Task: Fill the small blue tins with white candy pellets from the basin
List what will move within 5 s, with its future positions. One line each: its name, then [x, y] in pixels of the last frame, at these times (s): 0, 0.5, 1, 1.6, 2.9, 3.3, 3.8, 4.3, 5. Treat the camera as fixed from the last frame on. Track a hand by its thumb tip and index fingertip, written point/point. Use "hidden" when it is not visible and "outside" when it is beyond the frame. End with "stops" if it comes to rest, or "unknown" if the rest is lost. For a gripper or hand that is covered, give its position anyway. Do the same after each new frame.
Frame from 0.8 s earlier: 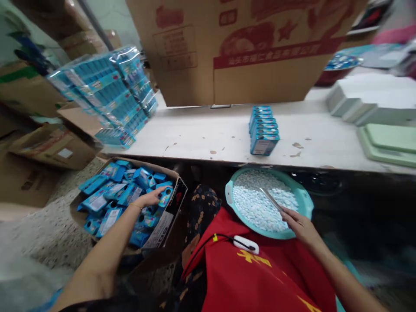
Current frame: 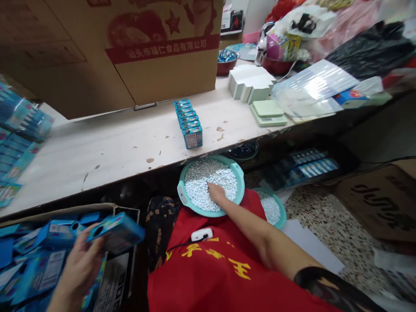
metal scoop: [209, 185] [215, 175] [208, 179] [211, 188] [224, 182] [211, 187] [208, 178] [206, 179] [211, 186]
small blue tin: [117, 234] [192, 185] [200, 183] [181, 187] [184, 185] [179, 189] [192, 183] [194, 184] [181, 188]
left hand: [109, 234]/[104, 223] [193, 187]/[187, 180] [203, 187]/[199, 180] [182, 188]/[175, 183] [187, 188]/[180, 182] [181, 190]/[174, 185] [196, 186]/[191, 179] [197, 187]/[192, 180] [184, 190]/[177, 185]
right hand: [211, 190]/[209, 188] [224, 180]/[220, 175] [216, 176]/[215, 176] [212, 190]/[210, 187] [233, 182]/[231, 181] [213, 190]/[212, 187] [219, 181]/[215, 177] [212, 179]/[213, 178] [214, 188]/[212, 184]

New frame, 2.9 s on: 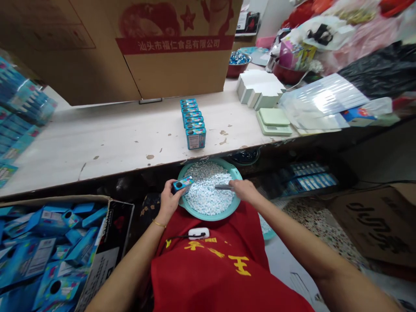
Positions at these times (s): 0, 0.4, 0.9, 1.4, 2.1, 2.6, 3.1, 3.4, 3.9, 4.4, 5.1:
metal scoop: [222, 186] [208, 189] [206, 181] [204, 182] [208, 188] [207, 181] [202, 184] [202, 184] [219, 177] [210, 185] [221, 167]
small blue tin: [182, 185] [176, 189] [189, 184] [192, 185] [179, 188] [189, 186] [192, 187] [194, 187] [192, 189] [196, 186] [190, 162]
left hand: [184, 188]/[178, 182] [178, 190]/[172, 184] [194, 188]/[189, 180] [195, 189]/[191, 181] [181, 191]/[175, 185] [194, 189]/[189, 181] [195, 190]/[191, 183] [196, 191]/[192, 184] [195, 193]/[187, 186] [199, 191]/[191, 184] [191, 166]/[184, 157]
right hand: [231, 188]/[229, 186] [210, 193]/[209, 189] [217, 185]/[213, 181] [211, 183]/[212, 182] [211, 191]/[209, 186] [217, 186]/[213, 181] [209, 183]/[210, 182] [211, 183]/[211, 182] [229, 179]/[227, 176] [220, 185]/[218, 184] [237, 174]/[231, 168]

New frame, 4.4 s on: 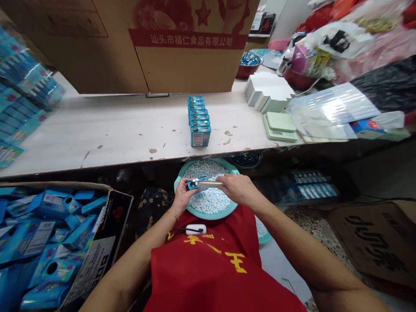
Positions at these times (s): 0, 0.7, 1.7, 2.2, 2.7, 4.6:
metal scoop: [211, 184] [224, 167] [180, 96] [215, 84] [228, 72] [210, 188]
row of blue tins: [198, 112] [198, 112] [196, 112] [229, 98] [237, 89] [238, 97]
small blue tin: [201, 136] [201, 136] [198, 132] [230, 114] [238, 106] hidden
small blue tin: [196, 184] [193, 157] [198, 131] [232, 114] [242, 106] [243, 115]
left hand: [199, 189]/[192, 181] [193, 163]/[187, 154] [204, 141]/[188, 126] [237, 120]/[224, 107] [242, 116]/[228, 104] unknown
right hand: [220, 185]/[219, 183] [238, 175]/[234, 169] [187, 101]/[186, 101] [222, 90]/[219, 89] [234, 80]/[231, 77] [215, 193]/[212, 190]

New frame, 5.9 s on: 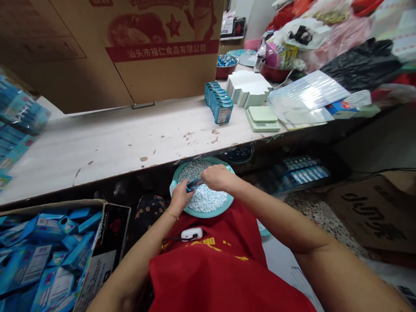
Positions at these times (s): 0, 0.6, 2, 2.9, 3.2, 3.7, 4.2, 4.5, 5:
metal scoop: [198, 183] [203, 187] [204, 190] [202, 180] [210, 180] [203, 191] [200, 181] [196, 182] [208, 175]
small blue tin: [192, 185] [171, 190] [188, 183] [196, 184] [190, 184] [175, 185] [190, 186] stops
left hand: [193, 190]/[191, 183] [175, 189]/[168, 184] [190, 184]/[185, 178] [195, 188]/[194, 181] [190, 187]/[187, 180] [178, 187]/[172, 182] [191, 188]/[189, 181] [190, 189]/[189, 182] [188, 190]/[185, 182]
right hand: [208, 179]/[206, 179] [205, 191]/[202, 187] [207, 192]/[204, 190] [207, 183]/[207, 181] [220, 181]/[217, 179] [206, 194]/[202, 190] [208, 183]/[205, 180] [202, 183]/[203, 182] [217, 177]/[215, 174]

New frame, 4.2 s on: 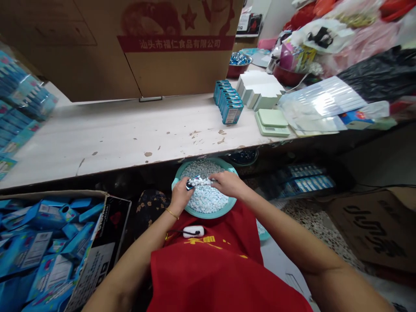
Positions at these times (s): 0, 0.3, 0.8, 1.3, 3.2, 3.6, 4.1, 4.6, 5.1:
metal scoop: [205, 181] [201, 182] [213, 176] [207, 179] [215, 177] [212, 189] [208, 196] [216, 192] [206, 190]
small blue tin: [192, 185] [194, 184] [191, 184] [190, 184] [234, 120] stops
small blue tin: hidden hidden hidden hidden [77, 244] [71, 244] [113, 214] [158, 233] [168, 208]
right hand: [213, 184]/[209, 180] [207, 183]/[208, 183] [223, 179]/[220, 176] [216, 182]/[213, 178] [215, 187]/[215, 180] [212, 200]/[212, 193] [217, 200]/[213, 195] [225, 193]/[221, 193] [206, 194]/[204, 189]

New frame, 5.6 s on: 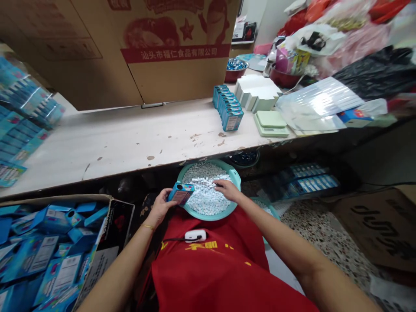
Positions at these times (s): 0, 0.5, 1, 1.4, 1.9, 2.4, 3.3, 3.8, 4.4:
metal scoop: [206, 182] [206, 180] [206, 180] [210, 192] [205, 185] [208, 177] [208, 195] [212, 185] [203, 181]
small blue tin: [181, 193] [191, 189] [192, 188] [185, 186] [179, 184] [187, 184] [186, 184] [183, 183] [194, 185]
left hand: [179, 201]/[174, 191] [190, 195]/[188, 186] [191, 194]/[189, 185] [185, 192]/[181, 184] [180, 191]/[175, 183] [188, 189]/[184, 181] [185, 190]/[181, 183] [183, 189]/[178, 181] [191, 193]/[192, 183]
right hand: [215, 189]/[211, 183] [217, 182]/[212, 180] [217, 176]/[213, 177] [217, 195]/[214, 193] [214, 191]/[210, 185] [219, 182]/[213, 177] [217, 196]/[213, 194] [220, 191]/[215, 186] [212, 180]/[212, 180]

